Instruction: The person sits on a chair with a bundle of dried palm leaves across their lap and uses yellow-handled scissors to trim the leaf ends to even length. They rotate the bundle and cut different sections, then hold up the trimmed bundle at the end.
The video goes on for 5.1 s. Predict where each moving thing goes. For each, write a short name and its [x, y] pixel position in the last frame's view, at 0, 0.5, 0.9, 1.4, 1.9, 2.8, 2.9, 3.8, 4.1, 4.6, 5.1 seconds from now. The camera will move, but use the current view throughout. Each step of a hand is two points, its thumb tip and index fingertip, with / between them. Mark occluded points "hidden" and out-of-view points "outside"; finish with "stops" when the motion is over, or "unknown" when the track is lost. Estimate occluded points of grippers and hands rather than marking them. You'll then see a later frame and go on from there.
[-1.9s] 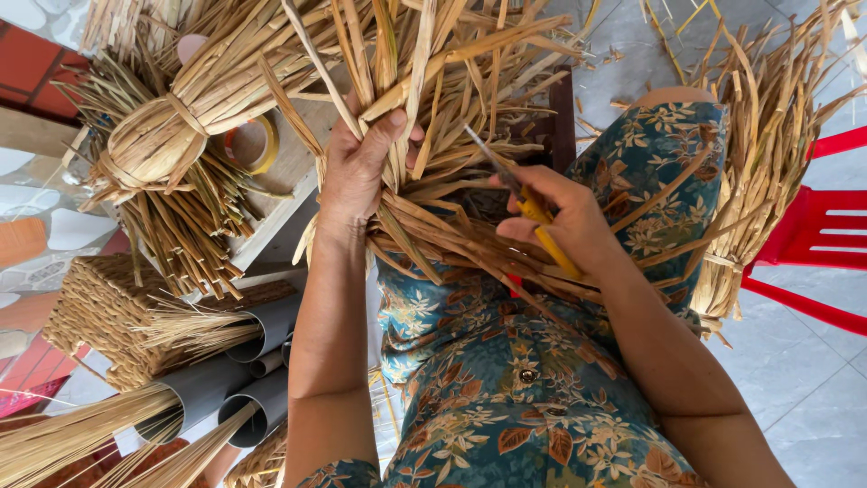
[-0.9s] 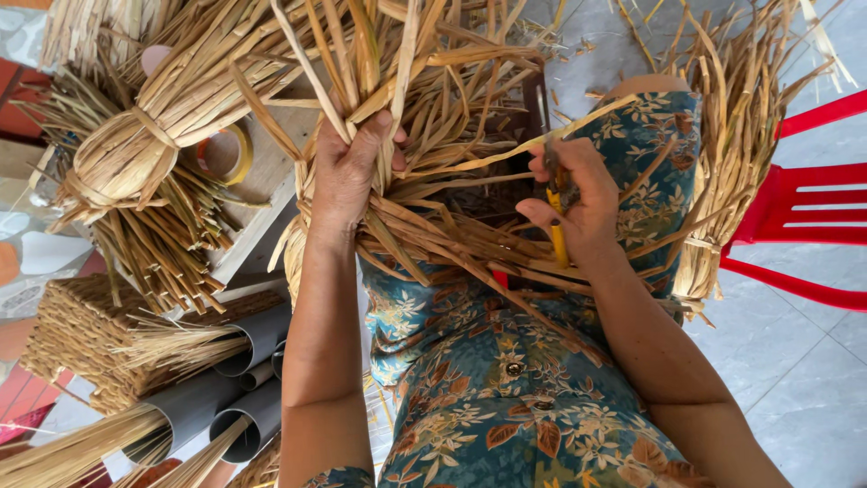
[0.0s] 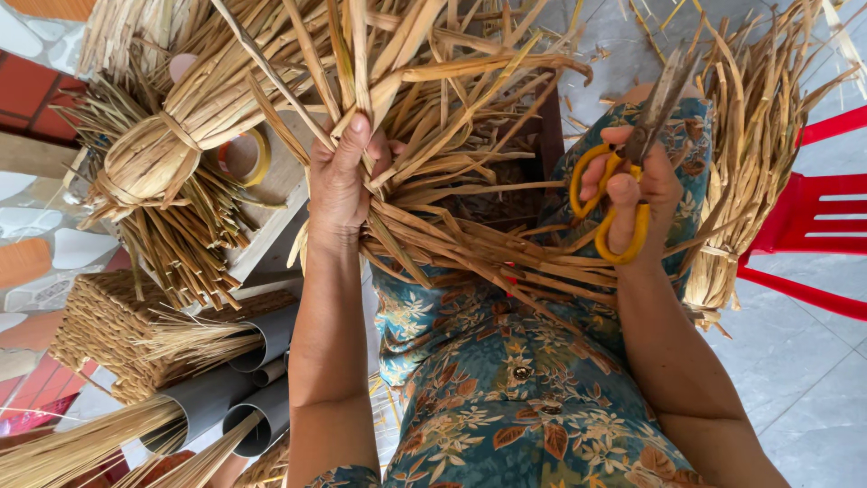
yellow-handled scissors: [627, 163] [553, 218] [556, 188] [521, 300] [573, 307] [530, 241] [529, 240] [567, 243] [573, 222] [530, 214] [588, 204]
tied bundle of dried palm leaves: [404, 169] [398, 172] [402, 173] [380, 176] [433, 172] [408, 172] [407, 166] [407, 163] [414, 165] [446, 198] [423, 237]
left hand: [356, 120]/[372, 126] [329, 113]/[347, 116] [331, 117]/[348, 115] [274, 104]/[302, 102] [457, 225]/[464, 163] [384, 108]/[365, 78] [357, 109]/[346, 80] [353, 113]/[350, 85] [380, 111]/[367, 84] [465, 223]/[443, 140] [378, 283]/[364, 191]
right hand: [620, 176]/[612, 135] [526, 243]/[524, 196] [530, 209]/[527, 163] [506, 322]/[507, 282] [553, 317]/[568, 285] [510, 256]/[517, 214] [512, 259]/[516, 216] [553, 262]/[548, 219] [546, 257]/[546, 193] [510, 233]/[527, 173] [568, 226]/[565, 182]

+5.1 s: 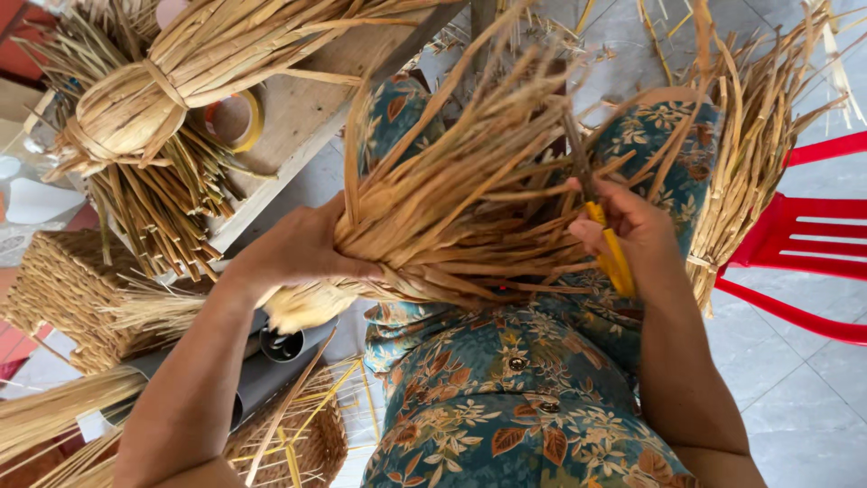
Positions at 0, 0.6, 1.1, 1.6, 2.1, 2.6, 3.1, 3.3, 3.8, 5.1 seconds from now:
yellow-handled scissors: [596, 211] [538, 181] [656, 195] [771, 208] outside outside [697, 211] [724, 213] [673, 235] [646, 267]
tied bundle of dried palm leaves: [427, 230] outside [516, 151] [543, 150] [505, 156] [523, 170] [543, 178] [544, 181] [556, 189] [518, 187]
left hand: [378, 274]/[368, 177] [278, 150]/outside [462, 202]/[448, 155] [520, 132]/[505, 74] [485, 138]/[451, 76] [512, 165]/[484, 105] [532, 185]/[513, 124] [532, 191]/[512, 122] [545, 193]/[529, 130] [502, 259]/[478, 139]
right hand: [575, 232]/[574, 187] [498, 174]/[487, 136] [541, 80]/[541, 48] [586, 76]/[599, 51] [830, 243]/outside outside [673, 224]/[684, 178] [708, 225]/[711, 186] [648, 260]/[674, 200] [620, 297]/[637, 227]

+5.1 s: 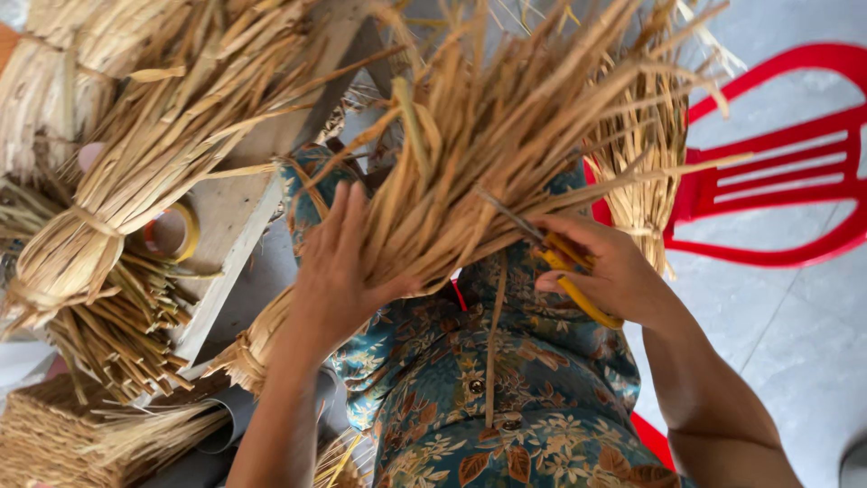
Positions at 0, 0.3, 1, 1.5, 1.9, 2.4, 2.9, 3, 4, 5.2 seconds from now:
yellow-handled scissors: [551, 253] [464, 282] outside outside [668, 231] [685, 164] [596, 42] [501, 30] [452, 81] [663, 226]
tied bundle of dried palm leaves: [420, 217] [412, 185] [825, 69] [770, 135] [645, 159] [713, 150] stops
tied bundle of dried palm leaves: [156, 156] [156, 156] [156, 156] [156, 156] [156, 156] [156, 156] [156, 158] [157, 158] [150, 175] [478, 250]
left hand: [419, 285]/[355, 189] [364, 269]/[336, 208] [478, 193]/[472, 139] [429, 201]/[423, 177] [456, 213]/[457, 192] [450, 201]/[449, 171] unknown
right hand: [538, 287]/[534, 221] [451, 327]/[442, 252] [801, 178]/[861, 37] outside [636, 216]/[687, 176] [655, 141]/[703, 107] [592, 25]/[588, 14] [496, 39]/[496, 15] [448, 103]/[436, 73] [653, 212]/[664, 184]

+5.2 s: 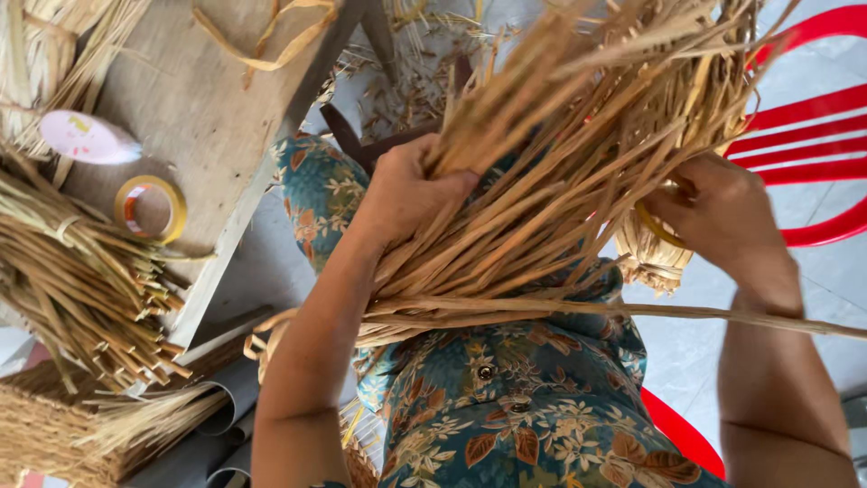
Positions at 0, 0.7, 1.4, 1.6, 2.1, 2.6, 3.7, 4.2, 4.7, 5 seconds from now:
yellow-handled scissors: [660, 210] [666, 207] [674, 203] [658, 212] [668, 207] [707, 216] [671, 213] [651, 190] [694, 206] [633, 206]
tied bundle of dried palm leaves: [467, 230] [444, 251] [436, 249] [438, 253] [443, 256] [438, 249] [444, 257] [452, 257] stops
left hand: [468, 181]/[458, 144] [421, 189]/[425, 158] [403, 180]/[410, 171] [414, 185]/[416, 170] [439, 200]/[435, 188] [444, 199]/[440, 182] [457, 206]/[451, 177] [465, 216]/[462, 187] [462, 214]/[458, 190] [467, 215]/[458, 181]
right hand: [650, 195]/[663, 166] [768, 226]/[807, 172] [635, 240]/[680, 153] [622, 242]/[665, 154] [634, 240]/[672, 161] [649, 246]/[684, 174] [626, 238]/[658, 172] [606, 221]/[638, 151] [635, 234]/[659, 174] [590, 237]/[626, 167]

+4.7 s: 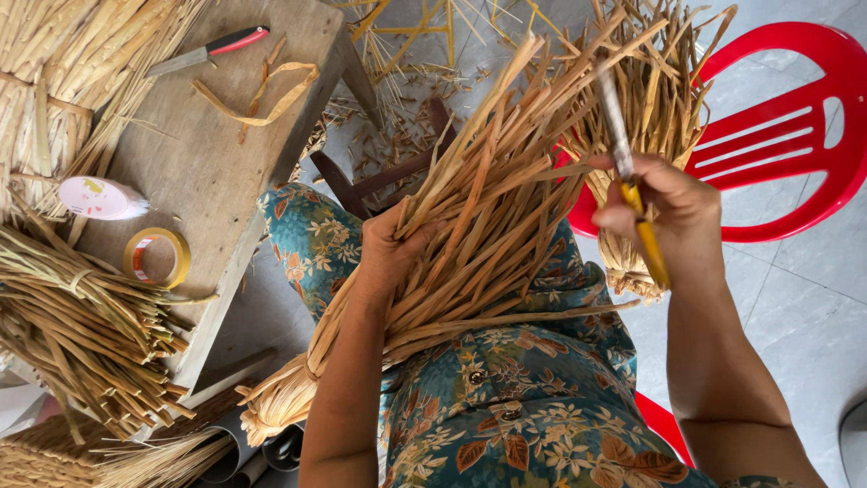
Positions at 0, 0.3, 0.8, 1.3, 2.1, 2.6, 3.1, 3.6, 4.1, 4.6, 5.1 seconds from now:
yellow-handled scissors: [630, 190] [583, 197] [587, 205] [576, 215] [626, 180] [600, 199] [583, 178] [619, 159] [668, 155] [649, 171] [665, 163]
tied bundle of dried palm leaves: [433, 264] [432, 267] [430, 266] [427, 265] [419, 258] [409, 267] [409, 267] [412, 270] [412, 270] [422, 269] [424, 272]
left hand: [441, 224]/[435, 204] [444, 223]/[434, 195] [441, 234]/[425, 181] [430, 228]/[422, 191] [412, 219]/[409, 200] [363, 204]/[378, 197] [362, 210]/[379, 195] [371, 215]/[384, 194] [382, 216]/[388, 200] [412, 231]/[414, 215] [420, 232]/[423, 225]
right hand: [586, 220]/[598, 167] [551, 229]/[572, 166] [554, 236]/[573, 167] [546, 246]/[561, 172] [584, 206]/[599, 165] [569, 221]/[571, 181] [572, 192]/[552, 172] [610, 163]/[589, 155] [642, 169]/[636, 139] [608, 190]/[622, 145] [637, 174]/[640, 148]

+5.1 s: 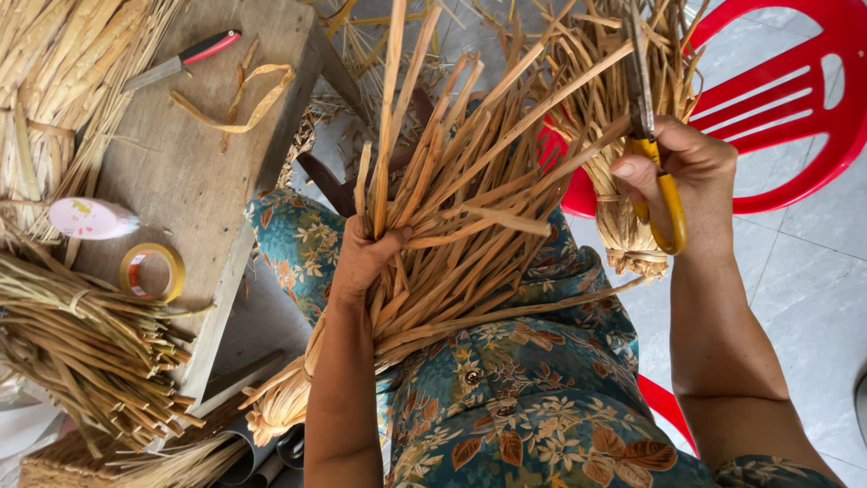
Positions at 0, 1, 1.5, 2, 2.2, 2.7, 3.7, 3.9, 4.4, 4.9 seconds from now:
yellow-handled scissors: [646, 146] [688, 123] [532, 236] [545, 243] [546, 241] [570, 218] [524, 218] [524, 219] [556, 202] [545, 200]
left hand: [406, 231]/[409, 223] [394, 214]/[397, 210] [353, 188]/[296, 148] [469, 221]/[433, 196] [451, 212]/[451, 203] [423, 199]/[431, 179] [433, 204]/[432, 197] [433, 205]/[432, 197] [439, 206]/[440, 189] [436, 207]/[443, 202]
right hand: [617, 161]/[621, 132] [663, 137]/[656, 120] [508, 255]/[517, 213] [522, 261]/[530, 223] [525, 262]/[532, 222] [545, 249]/[539, 189] [500, 245]/[508, 190] [500, 247]/[510, 190] [527, 229]/[531, 179] [517, 227]/[523, 176]

